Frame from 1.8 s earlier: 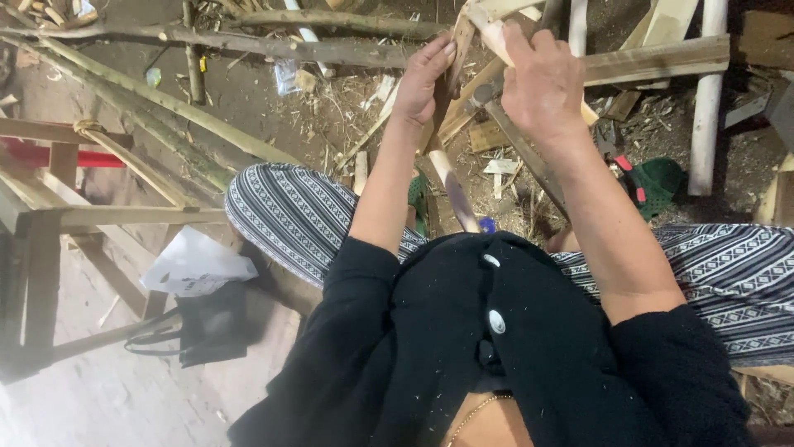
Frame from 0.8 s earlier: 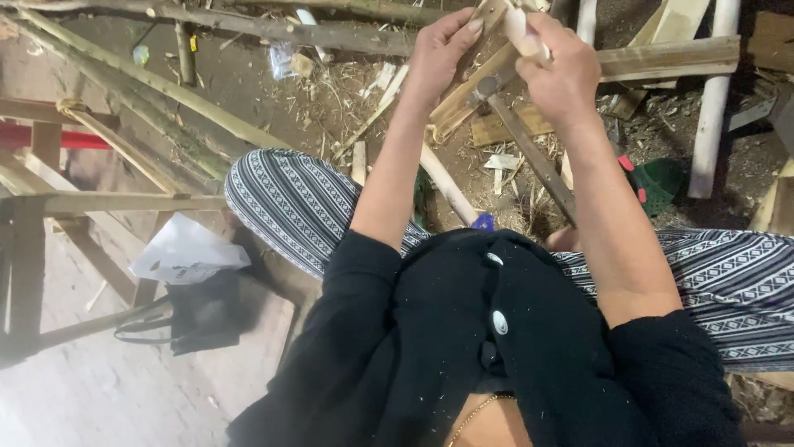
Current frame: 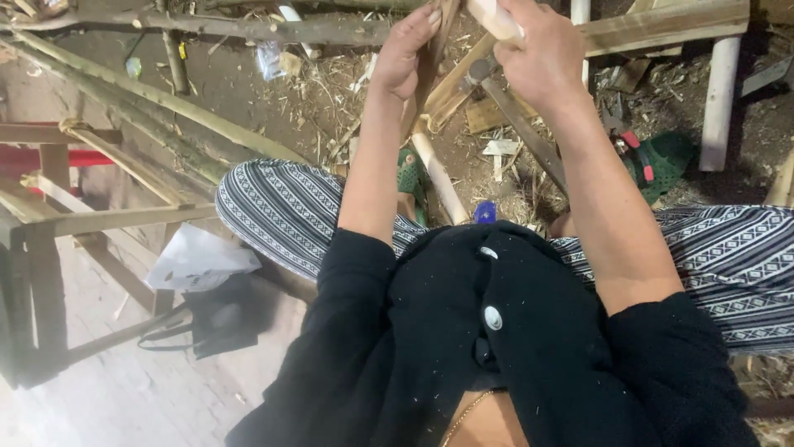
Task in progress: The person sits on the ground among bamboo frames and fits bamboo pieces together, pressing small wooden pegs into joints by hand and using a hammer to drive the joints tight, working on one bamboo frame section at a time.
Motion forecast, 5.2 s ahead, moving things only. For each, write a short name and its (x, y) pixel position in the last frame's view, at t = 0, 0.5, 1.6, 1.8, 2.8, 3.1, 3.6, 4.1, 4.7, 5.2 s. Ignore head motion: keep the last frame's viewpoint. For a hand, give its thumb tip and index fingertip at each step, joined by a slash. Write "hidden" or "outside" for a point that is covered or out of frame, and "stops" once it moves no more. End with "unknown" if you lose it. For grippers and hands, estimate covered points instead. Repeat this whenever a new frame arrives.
pale peeled round stick: (506, 27) (502, 28) (529, 64) (530, 65) (471, 104) (451, 108) (454, 110) (459, 117) (457, 112) (456, 111)
wooden slat with attached round leg: (424, 77) (426, 76) (445, 86) (448, 88) (402, 127) (397, 138) (393, 140) (402, 139) stops
left hand: (436, 24)/(439, 2) (442, 24)/outside (479, 34)/(480, 52) (480, 38)/(482, 58) (424, 77)/(426, 59) (410, 93)/(408, 74) (407, 99)/(409, 80) (416, 91)/(419, 76) stops
right hand: (510, 48)/(501, 0) (502, 43)/(497, 3) (527, 35)/(520, 29) (524, 32)/(520, 24) (439, 67)/(438, 62) (419, 80)/(418, 68) (423, 87)/(432, 70) (433, 75)/(430, 78) (433, 82)/(432, 74) (435, 80)/(431, 80)

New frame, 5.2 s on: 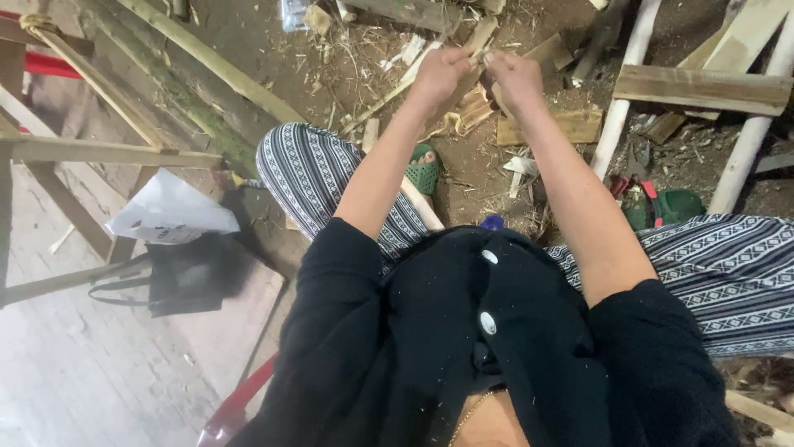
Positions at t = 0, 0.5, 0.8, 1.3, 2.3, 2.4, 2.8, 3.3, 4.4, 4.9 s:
pale peeled round stick: (501, 99) (507, 98) (506, 100) (526, 112) (527, 119) (525, 120) (525, 113) (524, 102) (515, 113) (509, 126)
hammer with wooden handle: (582, 143) (582, 143) (582, 143) (582, 143) (550, 110) (551, 109) (590, 67) (489, 75) (576, 84) (661, 75)
left hand: (471, 60)/(476, 52) (479, 56)/(486, 49) (478, 60)/(485, 53) (481, 61)/(483, 48) (476, 72)/(478, 61) (475, 71)/(478, 60) (475, 69)/(478, 61) (473, 70)/(475, 61) (460, 72)/(465, 65) (460, 79)/(466, 65)
right hand: (490, 59)/(483, 57) (495, 56)/(491, 51) (495, 58)/(490, 52) (523, 38)/(511, 57) (539, 134)/(552, 118) (542, 133)/(556, 122) (588, 72)/(604, 53) (547, 115)/(558, 116) (618, 98)/(630, 63) (671, 77)/(681, 48)

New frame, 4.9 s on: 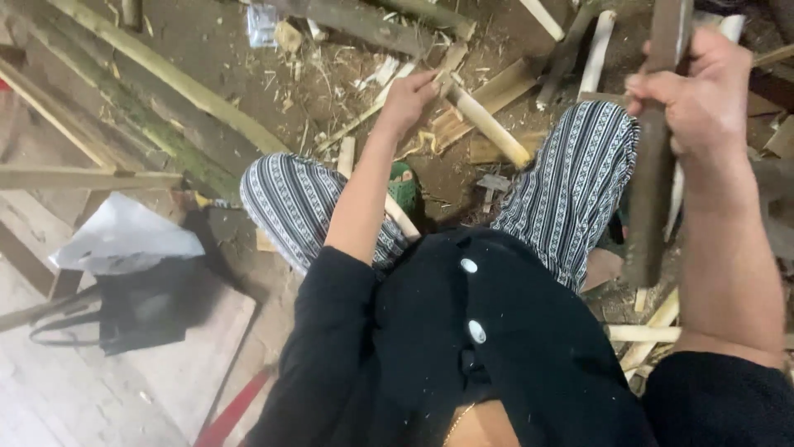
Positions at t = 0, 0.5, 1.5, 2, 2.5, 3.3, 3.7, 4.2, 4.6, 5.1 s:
pale peeled round stick: (488, 125) (489, 119) (482, 130) (483, 121) (491, 114) (494, 114) (489, 117) (470, 129) (482, 122) (488, 111)
hammer with wooden handle: (660, 87) (649, 147) (651, 154) stops
short bark-covered stick: (564, 60) (564, 60) (573, 43) (611, 31) (497, 75) (507, 84) (492, 89) (485, 98) (500, 87) (511, 93)
left hand: (437, 81)/(442, 66) (436, 79)/(441, 64) (433, 91)/(435, 73) (435, 82)/(438, 67) (440, 74)/(441, 56) (441, 75)/(443, 53) (439, 77)/(439, 55) (436, 79)/(439, 57) (440, 73)/(445, 54) (448, 68)/(453, 57)
right hand: (642, 76)/(651, 49) (644, 166)/(658, 152) (551, 113)/(546, 90) (594, 51)/(607, 33) (507, 94)/(503, 72) (515, 107)/(510, 84) (505, 114)/(494, 90) (484, 122)/(472, 103) (492, 102)/(485, 83) (485, 98)/(490, 82)

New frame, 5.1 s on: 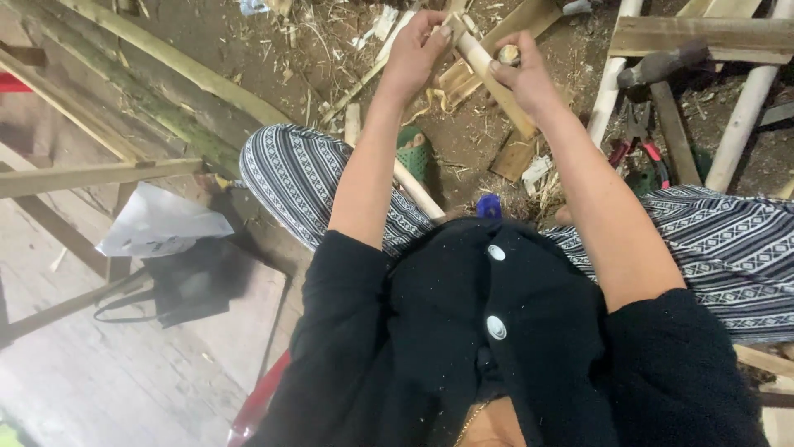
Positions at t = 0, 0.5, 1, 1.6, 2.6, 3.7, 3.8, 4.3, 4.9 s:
pale peeled round stick: (494, 78) (495, 80) (497, 88) (498, 92) (497, 98) stops
short bark-covered stick: (509, 57) (508, 54) (507, 60) (510, 63) (503, 66) (493, 61) (491, 57) (480, 69) (472, 80)
left hand: (445, 34)/(451, 21) (452, 21)/(455, 18) (456, 23)/(456, 10) (452, 33)/(452, 14) (459, 43)/(449, 18) (455, 37)/(447, 20) stops
right hand: (491, 64)/(495, 45) (491, 63)/(493, 47) (489, 67)/(492, 50) (493, 69)/(494, 54) (488, 74)/(490, 56) (491, 56)/(476, 76) (492, 50)/(473, 68) stops

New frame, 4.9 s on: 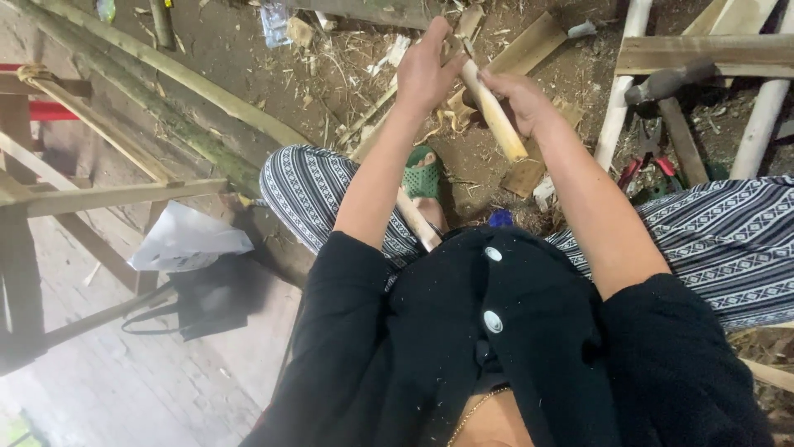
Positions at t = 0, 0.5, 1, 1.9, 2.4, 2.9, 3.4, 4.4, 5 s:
pale peeled round stick: (493, 109) (502, 108) (505, 106) (529, 103) (546, 105) (544, 111) (562, 106) (531, 105) (511, 114)
wooden slat with attached round leg: (424, 112) (427, 110) (426, 108) (442, 104) (454, 103) (459, 98) (455, 94) (452, 91) (445, 94)
short bark-covered stick: (474, 94) (478, 95) (479, 92) (503, 103) hidden hidden hidden (603, 102) (603, 102)
left hand: (460, 54)/(449, 37) (466, 55)/(454, 38) (463, 60)/(454, 37) (485, 65)/(488, 32) (501, 66)/(513, 22) (513, 67)/(520, 32) (506, 58)/(505, 26) (489, 39)/(495, 12) (492, 46)/(492, 22)
right hand: (483, 74)/(473, 82) (488, 88)/(477, 80) (491, 89)/(480, 82) (515, 98)/(502, 76) (524, 107)/(529, 84) (523, 107)/(521, 81) (542, 109)/(534, 82) (507, 83)/(509, 71) (490, 85)/(490, 90)

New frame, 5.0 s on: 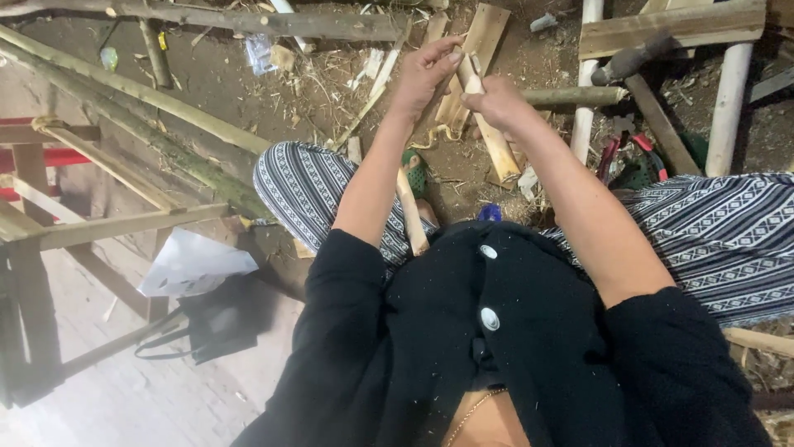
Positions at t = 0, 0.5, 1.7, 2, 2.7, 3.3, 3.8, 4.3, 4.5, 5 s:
pale peeled round stick: (489, 122) (488, 120) (493, 112) (490, 110) (492, 114) (498, 119) (498, 117) (506, 118) (509, 118) (509, 110)
wooden slat with attached round leg: (424, 109) (421, 112) (422, 112) (414, 115) (413, 114) (421, 127) (420, 121) (421, 119) (423, 118) (427, 119)
left hand: (461, 61)/(460, 40) (456, 59)/(456, 38) (453, 62)/(455, 41) (442, 61)/(443, 46) (456, 59)/(454, 43) (462, 78)/(462, 47) (463, 73)/(457, 42) (466, 81)/(463, 43) (466, 76)/(464, 40) (474, 74)/(472, 37)
right hand: (465, 97)/(466, 102) (466, 96)/(465, 97) (469, 94)/(469, 85) (469, 97)/(466, 88) (471, 94)/(469, 98) (465, 87)/(469, 96) (469, 79)/(474, 93) (475, 80)/(477, 91) (479, 77)/(478, 90) (481, 51)/(484, 87)

